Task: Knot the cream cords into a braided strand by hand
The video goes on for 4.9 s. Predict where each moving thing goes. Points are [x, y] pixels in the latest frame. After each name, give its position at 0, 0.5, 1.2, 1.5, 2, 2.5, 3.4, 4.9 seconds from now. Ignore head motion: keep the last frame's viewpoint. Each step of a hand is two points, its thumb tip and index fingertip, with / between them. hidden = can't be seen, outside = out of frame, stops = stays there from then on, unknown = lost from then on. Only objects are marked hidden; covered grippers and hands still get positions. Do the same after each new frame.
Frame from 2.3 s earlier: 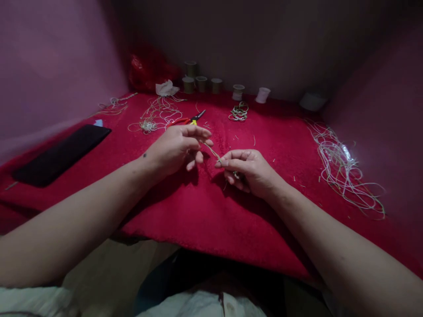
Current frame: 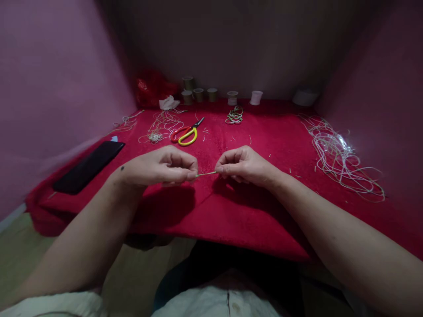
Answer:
braided cream cord strand: [211, 173] [211, 181] [224, 181] [229, 190] [227, 192] [233, 195] [233, 197] [237, 196]
left hand: [196, 179]/[187, 184] [196, 194]/[190, 200] [191, 230]/[195, 225] [174, 235]/[182, 225] [233, 225]/[242, 224] [223, 255]/[223, 258] [162, 224]/[164, 220] [238, 217]/[237, 215]
right hand: [215, 171]/[217, 173] [219, 176]/[220, 180] [212, 212]/[206, 217] [232, 219]/[218, 216] [234, 213]/[225, 206] [237, 216]/[233, 206] [235, 213]/[234, 206] [240, 216]/[239, 199]

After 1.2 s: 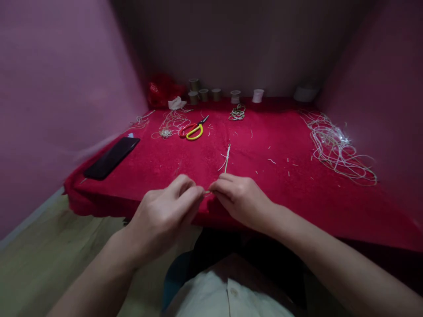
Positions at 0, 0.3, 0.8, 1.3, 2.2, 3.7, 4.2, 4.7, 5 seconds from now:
braided cream cord strand: [226, 166] [231, 172] [229, 173] [234, 176] [234, 177] [237, 177] stops
left hand: [199, 202]/[202, 199] [186, 200]/[193, 194] [234, 199]/[242, 200] [225, 224]/[226, 228] [176, 197]/[177, 195] [238, 193]/[238, 194] [240, 197]/[240, 198] stops
right hand: [216, 191]/[211, 196] [233, 195]/[222, 194] [235, 189]/[227, 185] [237, 192]/[234, 185] [236, 191]/[235, 185] [239, 192]/[239, 180] stops

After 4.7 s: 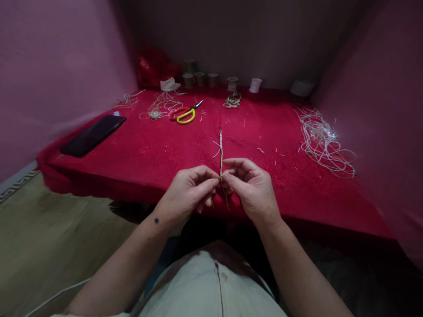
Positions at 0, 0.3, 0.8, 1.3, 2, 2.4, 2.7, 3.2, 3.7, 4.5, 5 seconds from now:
left hand: [222, 180]/[222, 183] [223, 182]/[223, 183] [223, 179]/[221, 185] [223, 179]/[220, 184] [221, 176]/[219, 186] [221, 176]/[219, 184] [217, 182]/[220, 169] [213, 182]/[219, 181] [221, 178]/[224, 179] [221, 181]/[216, 185] [222, 184]/[221, 187]
right hand: [223, 175]/[224, 164] [223, 175]/[224, 165] [223, 173]/[225, 165] [223, 175]/[224, 165] [225, 174]/[223, 166] [226, 174]/[223, 166] [226, 173]/[224, 166] [223, 177]/[216, 175] [223, 174]/[216, 175] [218, 177]/[212, 180] [221, 176]/[215, 176]

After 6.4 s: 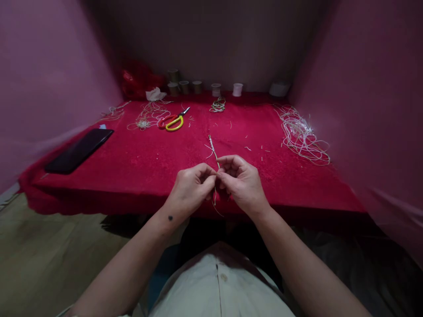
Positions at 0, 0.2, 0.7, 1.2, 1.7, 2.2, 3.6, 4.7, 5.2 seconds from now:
braided cream cord strand: [217, 163] [218, 164] [216, 165] [215, 165] [211, 164] [213, 161] [209, 148] [212, 140] [212, 139]
left hand: [216, 178]/[218, 181] [215, 179]/[217, 181] [215, 179]/[215, 180] [216, 179]/[215, 181] [210, 176]/[213, 166] [210, 176]/[217, 167] [218, 185]/[218, 191] [213, 133]/[210, 140] [211, 135]/[211, 135]
right hand: [217, 173]/[218, 163] [218, 174]/[219, 164] [219, 174]/[221, 167] [230, 165]/[218, 159] [210, 158]/[206, 163] [212, 157]/[207, 161] [212, 165]/[208, 163] [215, 130]/[210, 132] [213, 127]/[214, 135]

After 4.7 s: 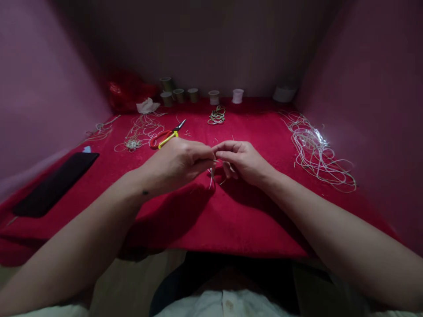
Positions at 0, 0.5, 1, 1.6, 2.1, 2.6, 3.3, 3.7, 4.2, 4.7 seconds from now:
braided cream cord strand: [213, 169] [214, 167] [214, 168] [213, 168] [223, 166] [220, 168] [219, 167] [217, 168] [214, 170] [217, 172]
left hand: [214, 164]/[212, 170] [212, 162]/[212, 161] [208, 156]/[211, 159] [209, 156]/[213, 157] [203, 147]/[205, 147] [196, 140]/[197, 142] [187, 136]/[189, 136] [189, 135]/[190, 135] [186, 131]/[184, 133] [184, 128]/[180, 134]
right hand: [216, 155]/[211, 157] [214, 154]/[215, 162] [215, 167]/[217, 169] [217, 163]/[218, 169] [230, 154]/[229, 160] [225, 161]/[228, 166] [220, 157]/[225, 159] [217, 162]/[211, 152] [214, 161]/[220, 169] [216, 163]/[222, 169]

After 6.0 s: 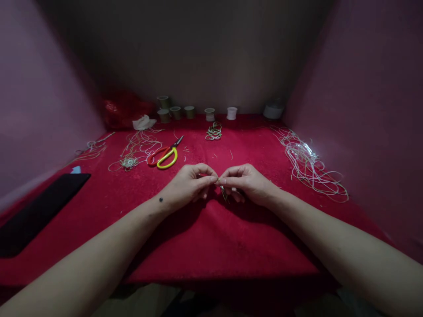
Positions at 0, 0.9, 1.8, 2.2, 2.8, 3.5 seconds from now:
left hand: [217, 178]/[218, 181] [218, 178]/[219, 180] [212, 178]/[212, 182] [210, 174]/[210, 177] [211, 179]/[211, 182] [216, 184]/[223, 172]
right hand: [219, 182]/[223, 189] [219, 185]/[216, 192] [220, 175]/[225, 181] [217, 179]/[218, 183] [219, 174]/[220, 180] [217, 173]/[221, 185]

